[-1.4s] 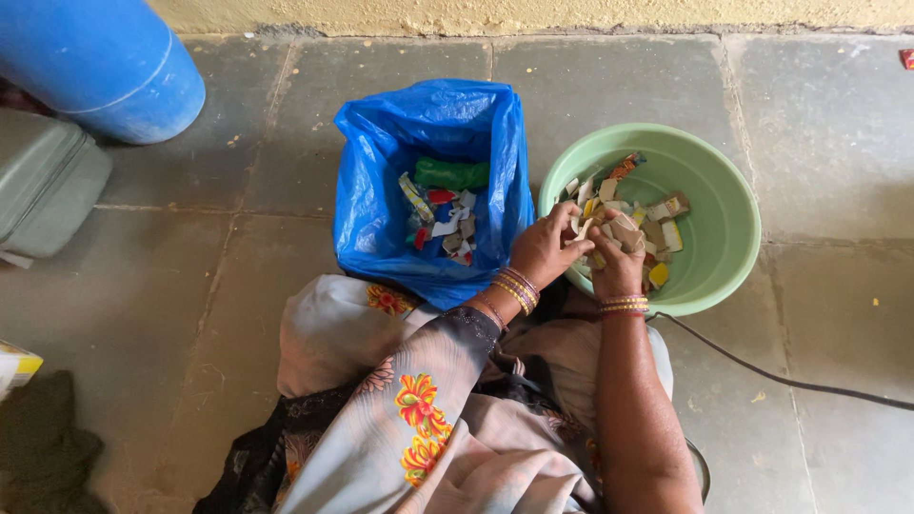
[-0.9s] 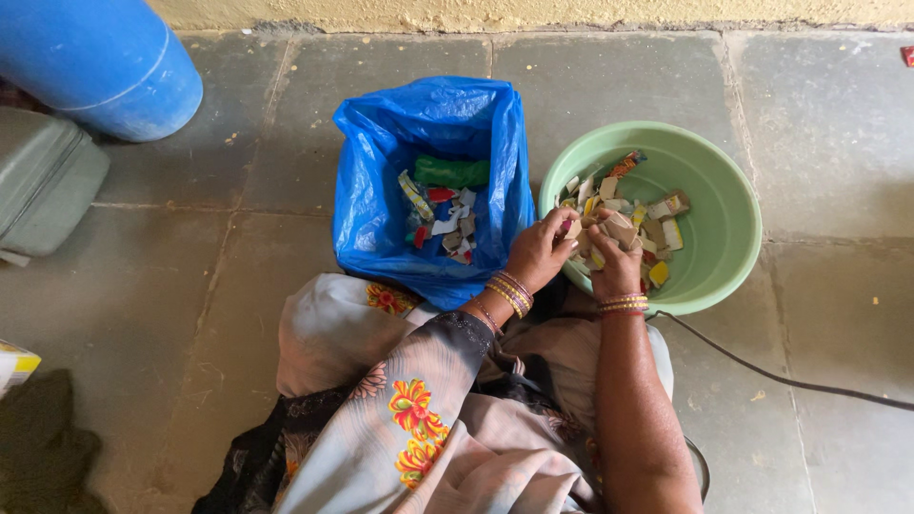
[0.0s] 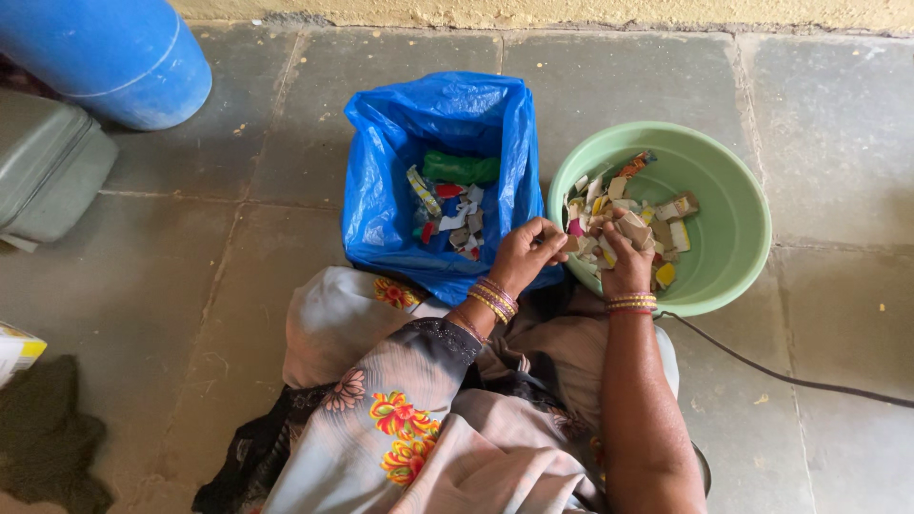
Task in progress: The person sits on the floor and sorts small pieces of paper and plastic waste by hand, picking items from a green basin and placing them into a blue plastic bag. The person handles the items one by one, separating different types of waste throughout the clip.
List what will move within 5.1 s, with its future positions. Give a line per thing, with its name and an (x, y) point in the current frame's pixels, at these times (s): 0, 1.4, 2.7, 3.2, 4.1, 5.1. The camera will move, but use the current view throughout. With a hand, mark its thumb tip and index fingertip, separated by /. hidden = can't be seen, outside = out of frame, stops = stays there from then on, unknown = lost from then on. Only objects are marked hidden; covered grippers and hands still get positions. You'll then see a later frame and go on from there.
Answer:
handful of torn cardboard scraps: (628, 233) (599, 240) (576, 266) (573, 262) (608, 237) (621, 233)
square white cardboard piece: hidden hidden hidden hidden (601, 222) (508, 197)
left hand: (563, 235)/(563, 238) (570, 244)/(557, 241) (557, 251)/(553, 247) (546, 244)/(544, 241) (584, 236)/(579, 235) (488, 213)/(492, 217)
right hand: (609, 228)/(619, 213) (581, 244)/(583, 226) (556, 270)/(550, 262) (564, 257)/(551, 254) (600, 234)/(603, 224) (617, 227)/(615, 218)

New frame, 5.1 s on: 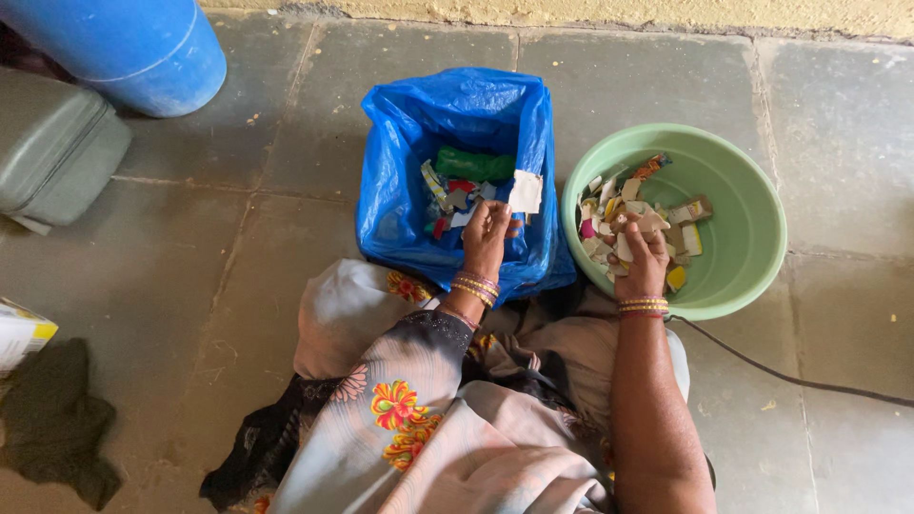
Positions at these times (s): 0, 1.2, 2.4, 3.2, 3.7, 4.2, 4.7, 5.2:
handful of torn cardboard scraps: (637, 233) (586, 253) (568, 262) (513, 263) (517, 266) (509, 236) stops
square white cardboard piece: (526, 191) (453, 206) hidden hidden hidden hidden hidden hidden
tapered white cardboard piece: hidden hidden (474, 204) (438, 204) (438, 204) hidden hidden hidden
red and white carton scrap: hidden hidden hidden (521, 257) (520, 256) (516, 226) stops
left hand: (505, 207)/(508, 211) (549, 230)/(550, 227) (467, 200)/(466, 199) (500, 245)/(497, 241) (488, 228)/(487, 232) (483, 220)/(489, 226) (491, 228)/(486, 225) (480, 220)/(476, 221)
right hand: (633, 226)/(631, 217) (577, 248)/(572, 245) (564, 250)/(557, 247) (498, 257)/(500, 251) (503, 256)/(505, 253) (503, 227)/(503, 219) (498, 230)/(500, 221) (505, 224)/(503, 223)

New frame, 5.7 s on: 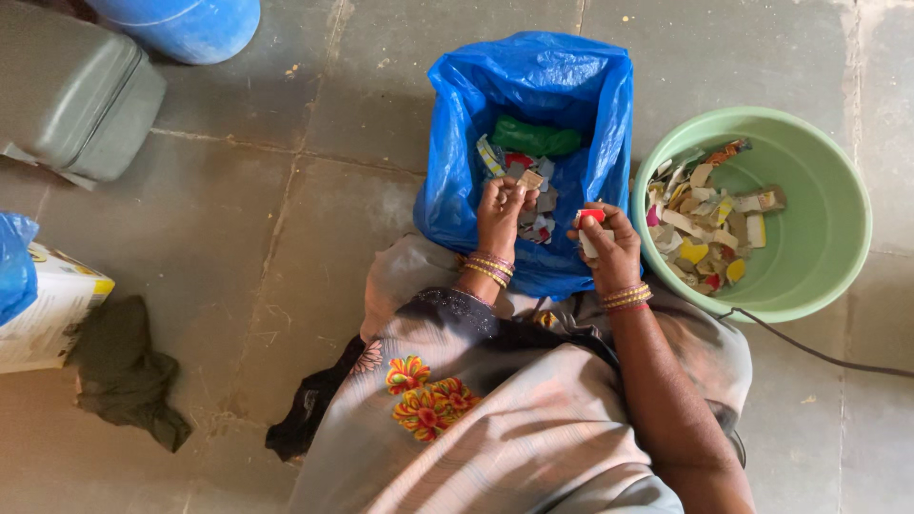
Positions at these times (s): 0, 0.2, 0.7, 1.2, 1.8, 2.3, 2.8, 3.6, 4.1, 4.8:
red and white carton scrap: (590, 217) (585, 218) (568, 223) (550, 206) hidden hidden hidden hidden hidden hidden
white carton scrap with yellow edge: hidden hidden hidden hidden hidden (586, 245) (584, 252) (583, 236) (576, 212) (557, 192)
left hand: (521, 187)/(517, 180) (538, 195)/(533, 177) (562, 217)/(561, 217) (551, 202)/(544, 187) (579, 246)/(583, 229) (556, 212)/(555, 208) (554, 209)/(556, 199) (578, 250)/(581, 222) (557, 215)/(552, 210) (546, 200)/(545, 194)
right hand: (587, 220)/(588, 210) (588, 220)/(585, 215) (577, 223)/(574, 215) (591, 217)/(585, 207) (598, 213)/(584, 203) (596, 213)/(574, 212) (577, 226)/(572, 225) (613, 204)/(576, 205) (610, 203)/(578, 208) (583, 232)/(583, 201)

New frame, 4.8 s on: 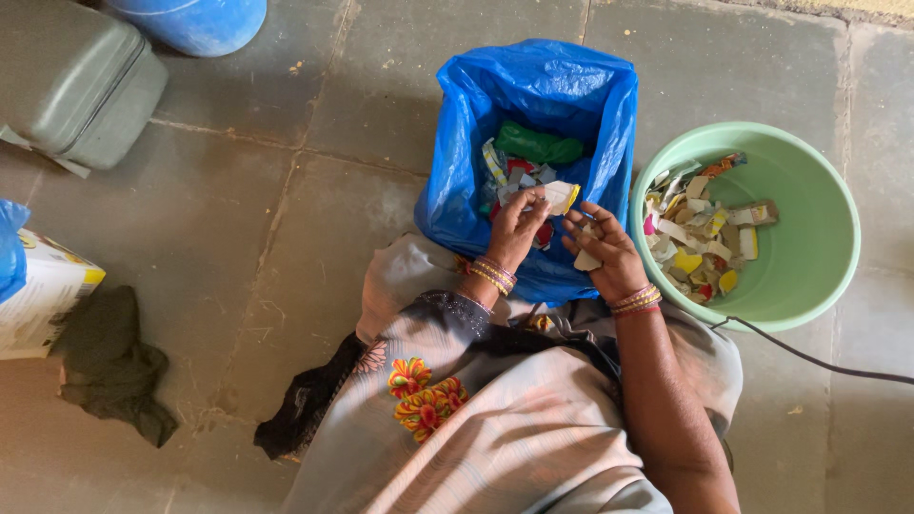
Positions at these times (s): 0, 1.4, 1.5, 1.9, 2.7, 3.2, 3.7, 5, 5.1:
handful of torn cardboard scraps: (590, 244) (599, 244) (598, 244) (596, 244) (586, 247) (585, 223) hidden hidden hidden
pointed off-white cardboard piece: (587, 260) (556, 201) (554, 199) (539, 192) (510, 218) hidden hidden hidden hidden
thin pale cardboard strip: hidden (599, 244) (598, 244) (596, 244) (586, 250) (582, 220) (583, 220) (630, 212) (630, 212)
left hand: (547, 204)/(546, 199) (555, 214)/(559, 223) (554, 212)/(556, 224) (535, 197)/(548, 215) (582, 252)/(580, 227) (566, 223)/(562, 217) (540, 197)/(548, 200) (553, 201)/(547, 198) (554, 203)/(549, 198)
right hand: (584, 237)/(584, 206) (638, 218)/(607, 202) (642, 218)/(606, 201) (643, 217)/(606, 201) (636, 212)/(592, 196) (591, 225)/(586, 215) (612, 223)/(600, 214) (692, 193)/(674, 184) (705, 196)/(695, 192)

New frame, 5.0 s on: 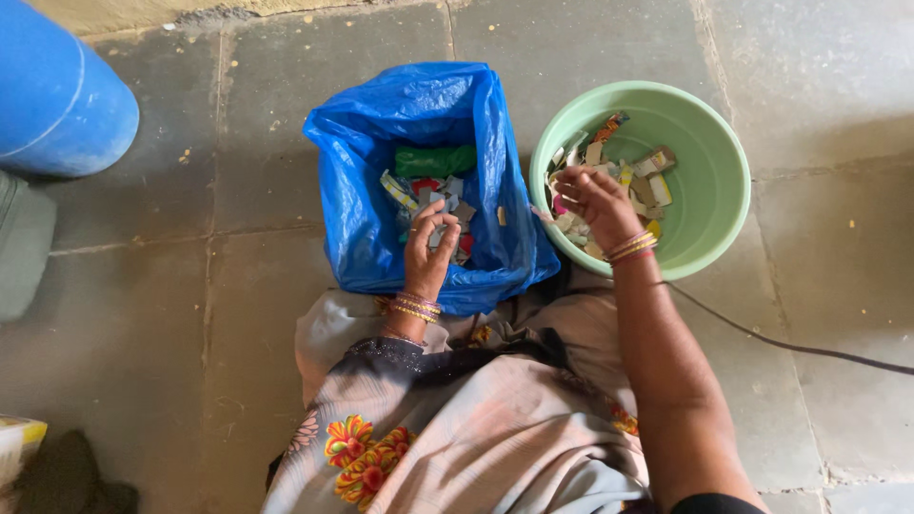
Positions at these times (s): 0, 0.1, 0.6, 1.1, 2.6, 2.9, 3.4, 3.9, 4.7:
bunch of yellow and brown packaging scraps: hidden hidden hidden hidden (626, 178) (620, 178) (630, 186) (678, 223) (788, 194)
left hand: (457, 227)/(454, 223) (458, 228)/(455, 224) (462, 228)/(459, 227) (460, 227)/(458, 226) (459, 223)/(457, 223) (460, 225)/(456, 226) (460, 250)/(456, 248) (563, 368)/(567, 344) (768, 420)/(778, 414)
right hand: (588, 180)/(571, 175) (607, 176)/(598, 174) (638, 229)/(651, 228) (600, 240)/(626, 220) (610, 201)/(625, 195) (608, 194)/(616, 175) (627, 214)/(637, 191) (670, 249)/(682, 223) (769, 220)/(786, 197)

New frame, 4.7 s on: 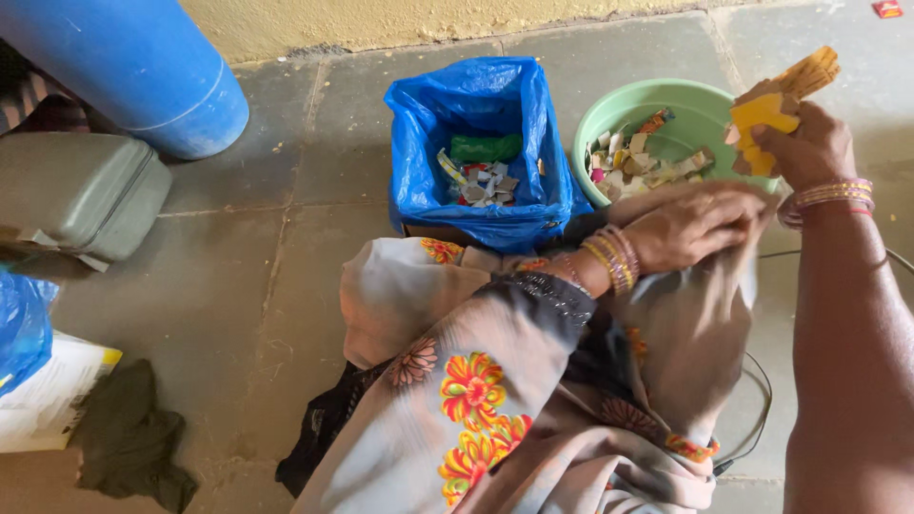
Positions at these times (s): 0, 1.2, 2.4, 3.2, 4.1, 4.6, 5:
bunch of yellow and brown packaging scraps: (774, 111) (733, 74) (825, 45) (503, 92) (502, 144) (512, 148) (509, 154)
left hand: (754, 240)/(762, 232) (548, 279)/(547, 260) (751, 229)/(754, 199) (415, 247)/(411, 237) (175, 286)/(181, 292) (157, 259)/(158, 266) (267, 156)/(263, 158)
right hand: (760, 134)/(775, 119) (730, 112)/(744, 80) (807, 66)/(808, 34) (507, 115)/(512, 88) (506, 163)/(514, 152) (512, 166)/(517, 156) (505, 170)/(508, 161)

